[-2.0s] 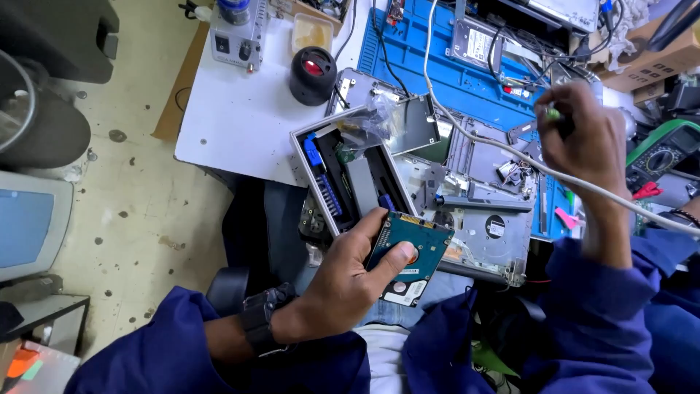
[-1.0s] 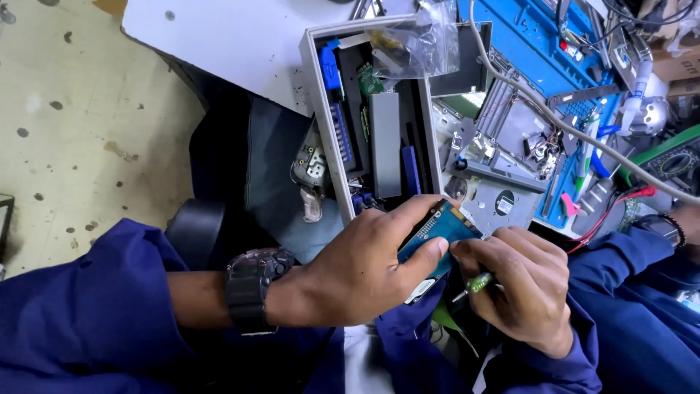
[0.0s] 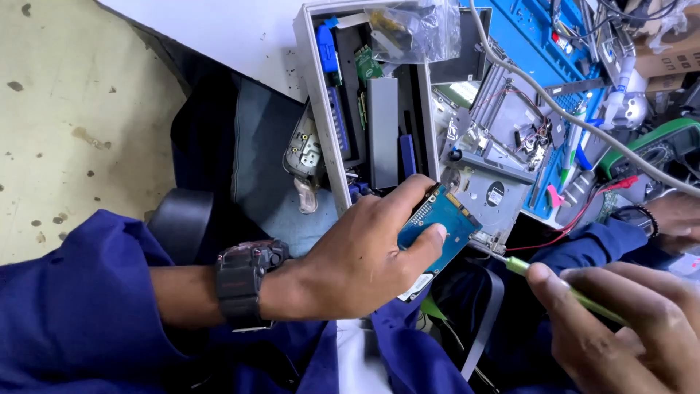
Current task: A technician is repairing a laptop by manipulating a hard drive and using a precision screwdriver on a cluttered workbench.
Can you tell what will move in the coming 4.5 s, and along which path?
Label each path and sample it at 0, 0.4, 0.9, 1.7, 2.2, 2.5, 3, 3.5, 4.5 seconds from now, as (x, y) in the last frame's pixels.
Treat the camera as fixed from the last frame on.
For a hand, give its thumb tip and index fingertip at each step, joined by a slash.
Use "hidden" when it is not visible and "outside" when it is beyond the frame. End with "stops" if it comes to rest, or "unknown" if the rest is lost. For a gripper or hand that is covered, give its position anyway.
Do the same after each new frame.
laptop hard drive with blue circuit board: (436, 239) (442, 232) (439, 229) (440, 223) (439, 222) (439, 222) (441, 222) (442, 222) (447, 229)
green precision screwdriver: (558, 287) (526, 296) (500, 292) (486, 277) (487, 274) (484, 274) (487, 277) (505, 295) (496, 299)
left hand: (443, 228)/(437, 223) (447, 234)/(451, 211) (442, 231)/(441, 210) (442, 233)/(447, 203) (439, 232)/(444, 202) (439, 232)/(444, 201) (438, 238)/(446, 215) (437, 241)/(447, 214) (443, 247)/(455, 214)
right hand: (545, 297)/(531, 271) (534, 322)/(518, 298) (492, 314)/(492, 294) (485, 290)/(484, 284) (484, 289)/(484, 280) (484, 289)/(483, 282) (480, 303)/(489, 275) (478, 310)/(525, 294) (481, 307)/(512, 295)

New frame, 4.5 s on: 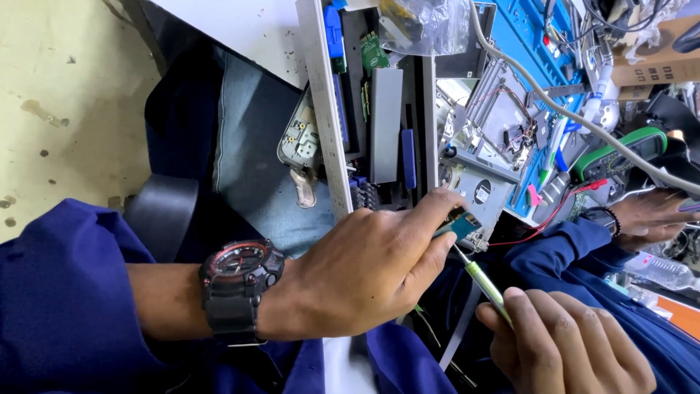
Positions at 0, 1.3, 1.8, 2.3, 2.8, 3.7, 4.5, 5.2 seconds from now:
laptop hard drive with blue circuit board: (457, 225) (473, 233) (461, 264) (471, 250) (457, 214) (452, 217) (457, 269) (476, 279)
green precision screwdriver: (494, 295) (505, 290) (611, 313) (644, 92) (548, 33) (525, 21) (575, 225) (515, 322)
left hand: (453, 244)/(464, 211) (466, 250)/(486, 208) (486, 272)/(485, 239) (503, 252)/(494, 197) (463, 255)/(480, 155) (453, 253)/(460, 178) (460, 279)/(472, 217) (472, 305)/(481, 258)
right hand: (479, 303)/(510, 291) (503, 302)/(520, 283) (583, 306)/(601, 303) (640, 99)/(632, 103) (543, 34)/(534, 30) (527, 28)/(531, 23) (556, 204)/(555, 204) (530, 305)/(506, 286)

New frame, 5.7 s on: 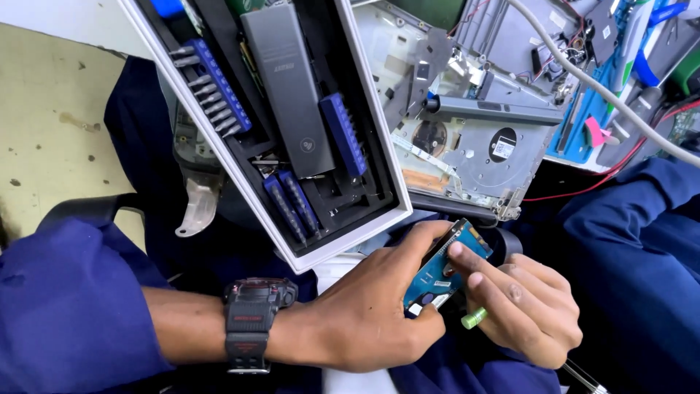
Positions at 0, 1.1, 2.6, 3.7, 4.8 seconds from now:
green precision screwdriver: (475, 317) (466, 303) (511, 334) (509, 337) (491, 327)
left hand: (434, 307)/(458, 233) (429, 311)/(461, 240) (443, 274)/(453, 262) (441, 278)/(452, 258) (429, 299)/(463, 244)
right hand: (465, 273)/(479, 271) (450, 263)/(460, 253) (504, 329)/(530, 337) (486, 345)/(489, 290) (471, 340)/(531, 369)

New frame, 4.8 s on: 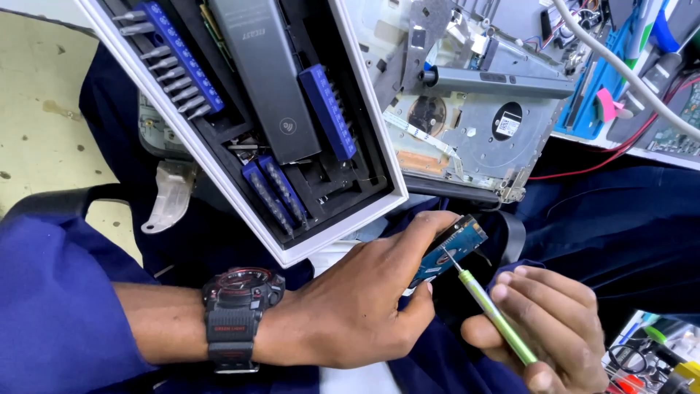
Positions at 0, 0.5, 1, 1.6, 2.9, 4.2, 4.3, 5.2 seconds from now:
laptop hard drive with blue circuit board: (446, 253) (452, 252) (450, 252) (467, 271) (488, 164) (470, 176) (468, 189) (466, 195)
green precision screwdriver: (494, 315) (506, 346) (502, 349) (527, 363) outside outside outside (505, 272)
left hand: (427, 287)/(463, 226) (417, 291)/(465, 219) (415, 295)/(457, 219) (446, 289)/(482, 230) (485, 235)/(487, 24) (463, 239)/(484, 70) (458, 244)/(476, 89) (437, 245)/(471, 83)
right hand: (472, 328)/(538, 363) (478, 315)/(481, 307) (504, 378)/(474, 297) (526, 385)/(506, 323) outside outside outside (514, 284)/(495, 278)

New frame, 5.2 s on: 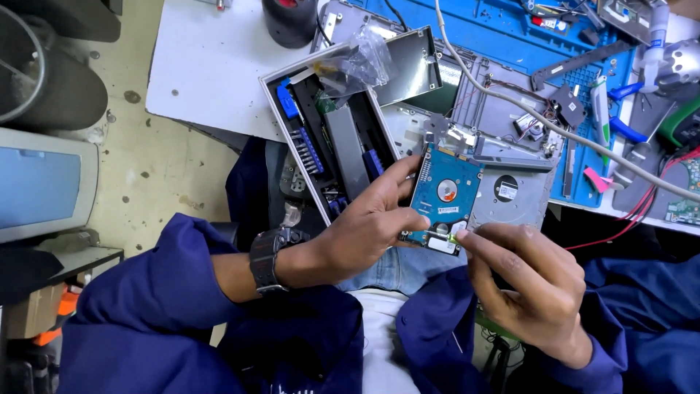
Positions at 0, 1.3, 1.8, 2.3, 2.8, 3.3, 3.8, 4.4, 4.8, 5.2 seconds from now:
laptop hard drive with blue circuit board: (445, 198) (445, 198) (445, 199) (445, 199) (449, 199) (449, 201) (434, 188) (419, 192) (419, 194) (423, 197)
green precision screwdriver: (468, 234) (488, 252) (490, 253) (487, 254) (511, 262) (473, 255) (449, 259) (462, 258) (444, 260) (472, 259)
left hand: (428, 217)/(444, 148) (425, 229)/(451, 157) (429, 237)/(451, 156) (432, 231)/(452, 157) (438, 228)/(451, 156) (430, 230)/(454, 158) (417, 223)/(437, 145) (409, 218)/(444, 154) (405, 218)/(441, 157) (414, 236)/(444, 158)
right hand: (476, 244)/(462, 236) (466, 250)/(462, 247) (471, 249)/(461, 249) (470, 251)/(460, 251) (493, 252)/(490, 259) (482, 258)/(478, 243) (432, 240)/(441, 233) (454, 239)/(448, 240) (436, 249)/(437, 236) (452, 238)/(456, 226)

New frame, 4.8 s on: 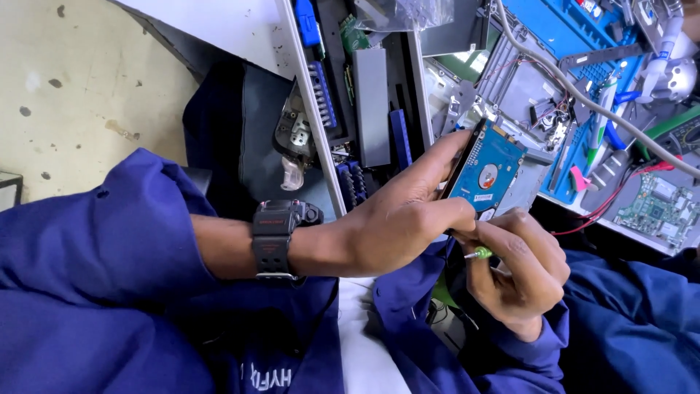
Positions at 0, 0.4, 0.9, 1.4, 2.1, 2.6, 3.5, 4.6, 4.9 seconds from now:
laptop hard drive with blue circuit board: (485, 180) (486, 183) (492, 185) (507, 191) (508, 191) (507, 191) (501, 190) (512, 191) (525, 211)
green precision screwdriver: (481, 253) (513, 256) (598, 297) (571, 309) (560, 289) (561, 289) (527, 297) (521, 274) (566, 303)
left hand: (478, 208)/(508, 138) (473, 227)/(516, 141) (466, 227)/(491, 128) (477, 229)/(508, 134) (480, 232)/(522, 140) (480, 230)/(525, 136) (460, 240)/(521, 134) (486, 182)/(499, 137) (505, 249)/(501, 167)
right hand: (476, 240)/(473, 224) (494, 230)/(500, 218) (567, 285)/(587, 284) (627, 305)/(528, 278) (535, 308)/(595, 271) (532, 301)/(597, 272) (502, 293)/(538, 288) (530, 280)/(526, 274) (552, 295)/(550, 287)

